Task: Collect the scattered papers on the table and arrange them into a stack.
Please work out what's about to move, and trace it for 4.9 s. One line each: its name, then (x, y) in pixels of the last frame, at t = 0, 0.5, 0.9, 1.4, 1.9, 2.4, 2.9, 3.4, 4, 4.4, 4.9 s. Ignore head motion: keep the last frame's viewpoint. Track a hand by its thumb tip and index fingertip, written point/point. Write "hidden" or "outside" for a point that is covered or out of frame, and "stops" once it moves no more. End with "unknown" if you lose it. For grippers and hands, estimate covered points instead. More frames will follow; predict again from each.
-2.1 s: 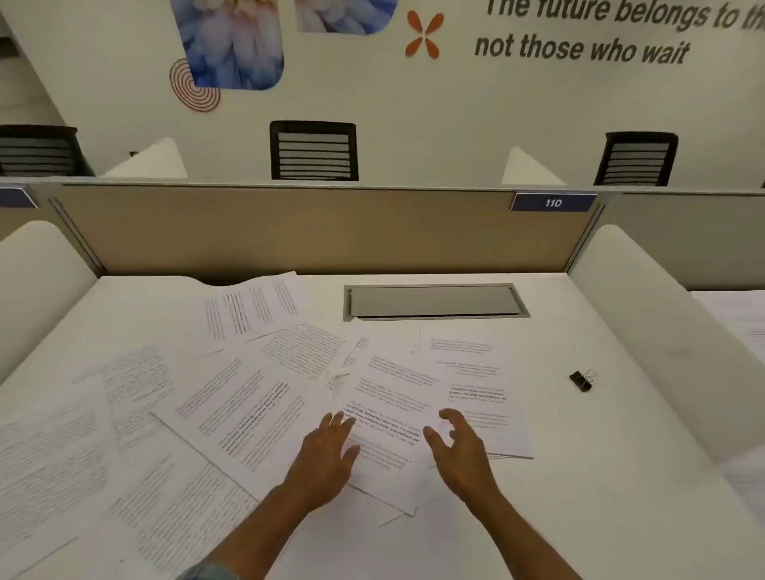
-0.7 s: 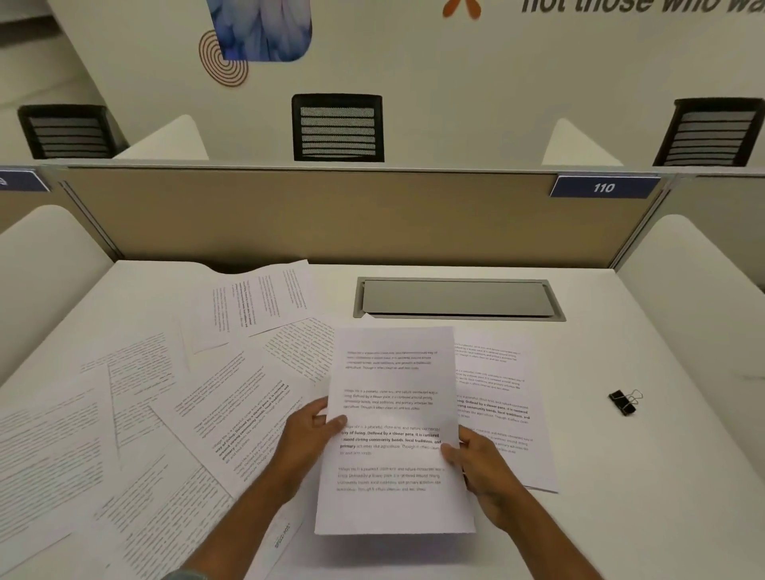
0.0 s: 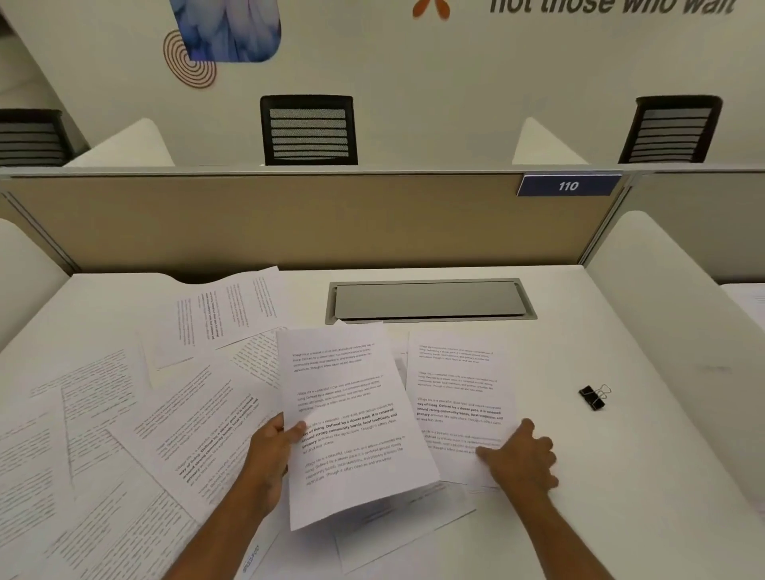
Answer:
printed sheet with bold paragraph: (349, 419) (339, 439) (341, 456) (286, 532) hidden hidden hidden hidden hidden hidden hidden
printed sheet with bold paragraph: (460, 404) (471, 403) (434, 405) (337, 453) (323, 450) (325, 460) (284, 467) hidden hidden hidden hidden
grayish two-column printed sheet: hidden (400, 402) (400, 402) (400, 402) (399, 418) (398, 440) (405, 394) (306, 473) (231, 460) (237, 474) (292, 473)
blank white sheet: (397, 524) (397, 524) (397, 524) (397, 524) (397, 524) (397, 524) (397, 524) (397, 524) (397, 524) (369, 443) (402, 437)
left hand: (306, 426)/(308, 413) (294, 446)/(299, 431) (294, 458)/(301, 446) (282, 436)/(296, 439) (276, 462)/(280, 443) (280, 469)/(285, 452) (240, 477)/(247, 457) (254, 468)/(262, 452) (168, 482)/(172, 459) (175, 499)/(187, 476) (231, 490)/(240, 466)
right hand: (474, 452)/(520, 435) (528, 447)/(531, 433) (475, 437)/(476, 419) (409, 462)/(404, 444) (413, 453)/(445, 422) (415, 442)/(412, 443) (459, 406)/(454, 401) (368, 461)/(364, 464) (388, 477)/(426, 433) (422, 465)/(422, 444) (445, 444)/(436, 448)

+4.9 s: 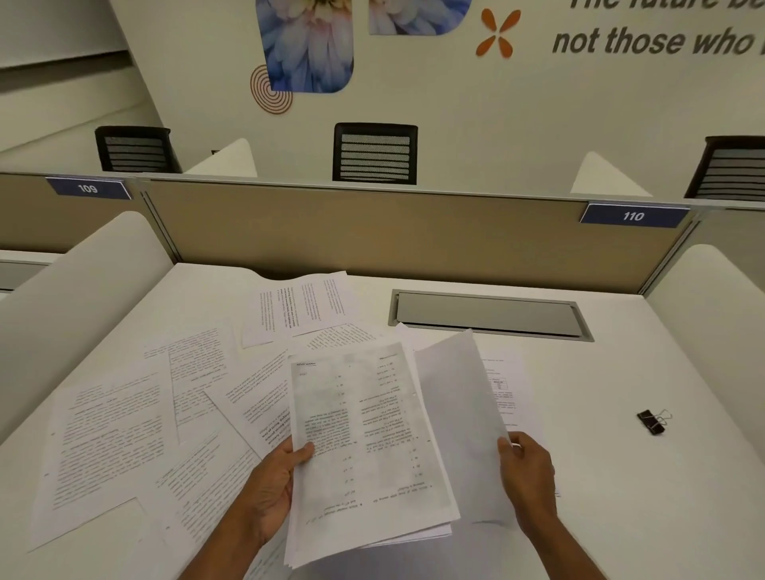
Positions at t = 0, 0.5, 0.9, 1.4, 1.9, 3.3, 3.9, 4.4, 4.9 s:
grayish two-column printed sheet: (365, 445) (389, 479) (397, 484) (414, 483) (377, 422) (381, 437) (390, 440) hidden hidden
blank white sheet: (464, 428) (473, 467) (481, 471) hidden hidden hidden hidden hidden hidden
printed sheet with a table: (512, 401) (512, 401) (512, 401) (512, 401) (512, 401) (506, 414) (490, 409) (380, 435) (288, 466)
blank white sheet: (424, 560) (424, 560) (424, 560) (424, 560) (424, 560) (424, 560) (424, 560) (424, 560) (419, 525)
left hand: (315, 449)/(320, 433) (337, 473)/(343, 466) (347, 474)/(352, 462) (385, 488)/(385, 471) (356, 433)/(353, 414) (360, 447)/(351, 425) (393, 426)/(393, 412) (347, 432)/(347, 413) (261, 460)/(264, 441)
right hand: (504, 440)/(495, 443) (471, 482)/(462, 473) (458, 479)/(447, 484) (438, 478)/(431, 471) (505, 468)/(550, 452) (555, 455)/(551, 447) (557, 448)/(549, 438) (474, 467)/(475, 465) (440, 515)/(459, 460)

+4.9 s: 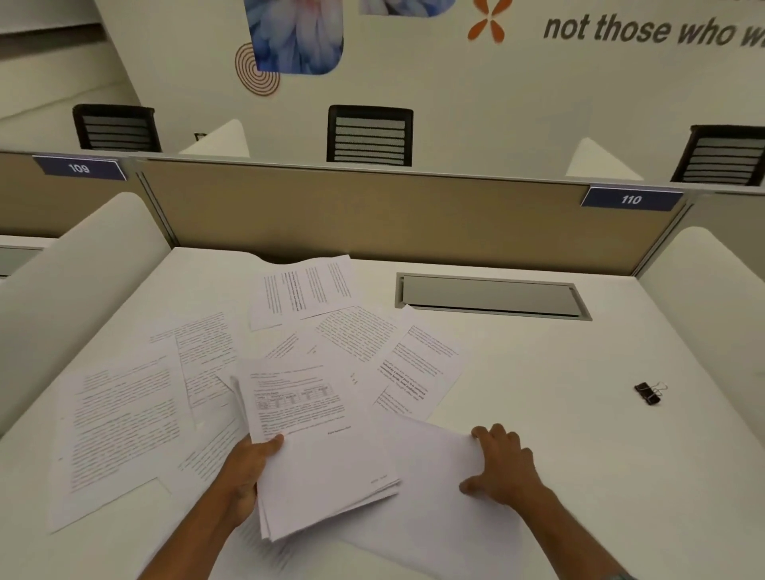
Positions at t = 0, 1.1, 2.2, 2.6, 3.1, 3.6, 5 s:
printed sheet with a table: (313, 440) (388, 443) (341, 484) (197, 473) (195, 419) (210, 411) (143, 419)
blank white sheet: (430, 496) (468, 479) hidden hidden hidden hidden hidden
printed sheet with bold paragraph: (299, 349) (299, 349) (299, 349) (299, 349) (299, 349) (304, 372) hidden
sheet with long text paragraphs: (209, 464) (209, 464) (209, 464) (209, 464) (209, 464) (209, 464) (241, 509)
left hand: (284, 437)/(284, 419) (349, 493)/(344, 468) (293, 483)/(291, 454) (184, 488)/(200, 461) (179, 432)/(185, 411) (193, 432)/(193, 413) (137, 455)/(134, 429)
right hand: (458, 483)/(473, 432) (499, 498)/(500, 491) (381, 467)/(378, 464) (251, 460)/(255, 465) (338, 402)/(375, 369) (344, 402)/(366, 377) (302, 485)/(331, 446)

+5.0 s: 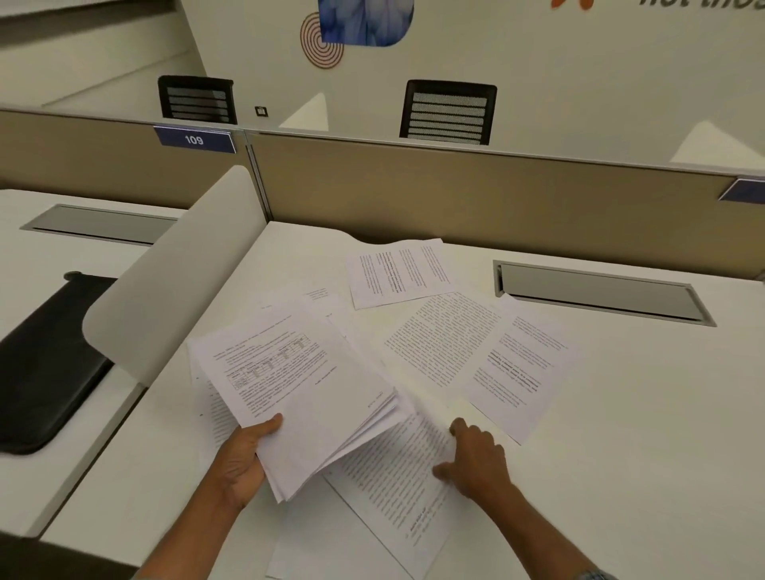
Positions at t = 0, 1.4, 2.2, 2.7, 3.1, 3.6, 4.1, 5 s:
printed sheet with a table: (294, 389) (324, 439) (301, 412) (226, 406) (246, 416) (308, 455) (321, 466) (417, 440)
sheet with long text paragraphs: (392, 484) (372, 518) hidden hidden hidden hidden hidden hidden
blank white sheet: (323, 544) (323, 544) (323, 544) (323, 544) (341, 526) (367, 555) (409, 499) hidden
left hand: (284, 421)/(279, 396) (305, 469)/(305, 436) (274, 438)/(275, 405) (221, 437)/(213, 408) (236, 452)/(228, 421) (284, 482)/(283, 448) (292, 496)/(299, 465) (378, 435)/(366, 405)
right hand: (429, 467)/(450, 431) (402, 448)/(392, 442) (369, 398)/(365, 413) (377, 514)/(391, 449) (374, 492)/(414, 427) (376, 466)/(430, 429) (409, 469)/(408, 459) (455, 447)/(451, 426)

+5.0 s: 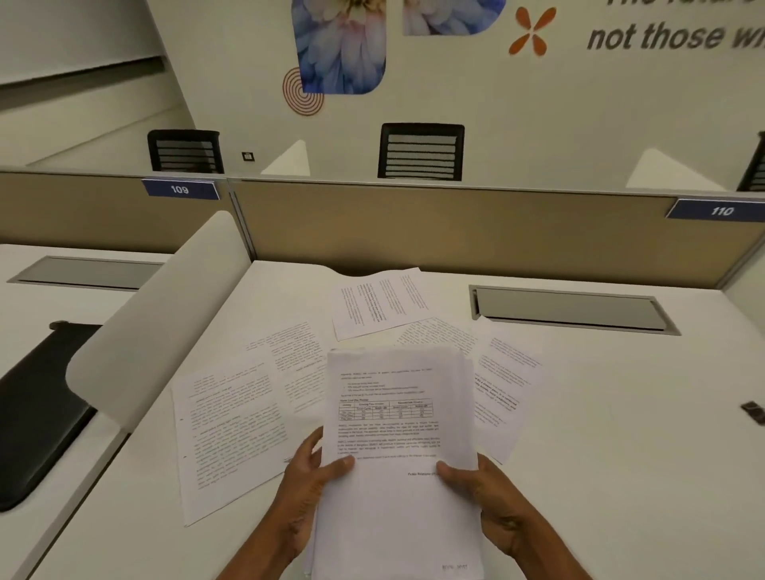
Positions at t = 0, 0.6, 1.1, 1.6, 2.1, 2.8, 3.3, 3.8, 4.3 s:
printed sheet with a table: (396, 464) (437, 429) (446, 429) (412, 405) (414, 411) (422, 403) (395, 417) (368, 417) (364, 422)
printed sheet with bold paragraph: (503, 385) (503, 385) (503, 385) (487, 392) (489, 389) (504, 413) (450, 411) hidden hidden
left hand: (357, 462)/(346, 433) (410, 437)/(414, 413) (433, 425)/(423, 407) (386, 398)/(380, 381) (390, 404)/(385, 387) (393, 395)/(386, 376) (375, 415)/(373, 394) (344, 412)/(337, 395) (332, 417)/(326, 400)
right hand: (431, 468)/(429, 449) (475, 422)/(467, 401) (485, 390)/(481, 380) (513, 386)/(533, 398) (515, 400)/(507, 396) (536, 417)/(526, 410) (455, 408)/(442, 406) (452, 382)/(457, 381) (436, 363)/(452, 370)

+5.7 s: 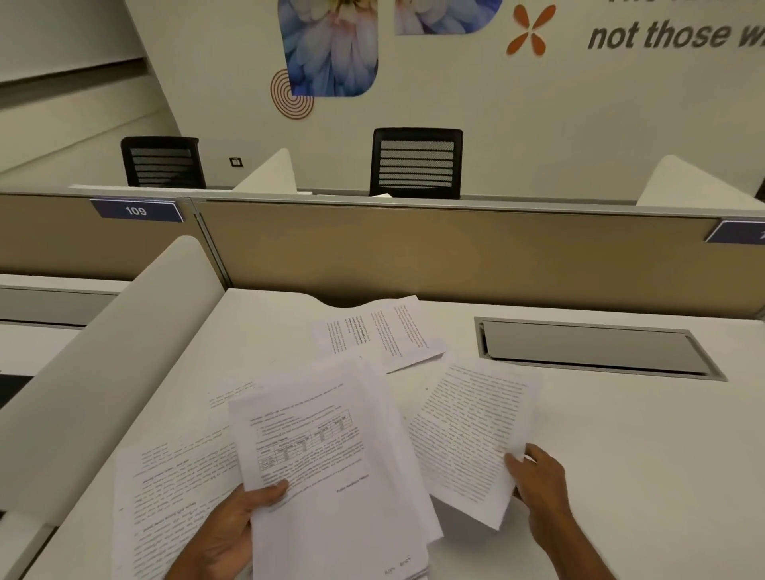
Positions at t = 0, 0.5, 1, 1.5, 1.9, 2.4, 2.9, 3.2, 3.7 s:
printed sheet with a table: (327, 481) (388, 503) (385, 556) (240, 530) (122, 499) (117, 514) (140, 536) (166, 525) (200, 536)
sheet with dense text block: (470, 433) (529, 487) hidden hidden hidden hidden hidden hidden hidden
hole-punched printed sheet: (173, 496) (173, 496) (173, 496) (173, 496) (202, 485) (238, 471) (274, 457) (286, 456) hidden
left hand: (288, 489)/(293, 460) (348, 500)/(350, 468) (346, 572)/(346, 530) (193, 531)/(200, 496) (66, 491)/(84, 462) (58, 520)/(79, 484) (84, 549)/(110, 512) (113, 526)/(135, 499) (156, 536)/(179, 498)
right hand: (508, 459)/(504, 452) (503, 485)/(488, 463) (461, 475)/(441, 496) (327, 475)/(315, 500) (220, 531)/(256, 492) (228, 524)/(248, 510) (270, 529)/(261, 513) (270, 528)/(262, 513) (275, 474)/(275, 485)

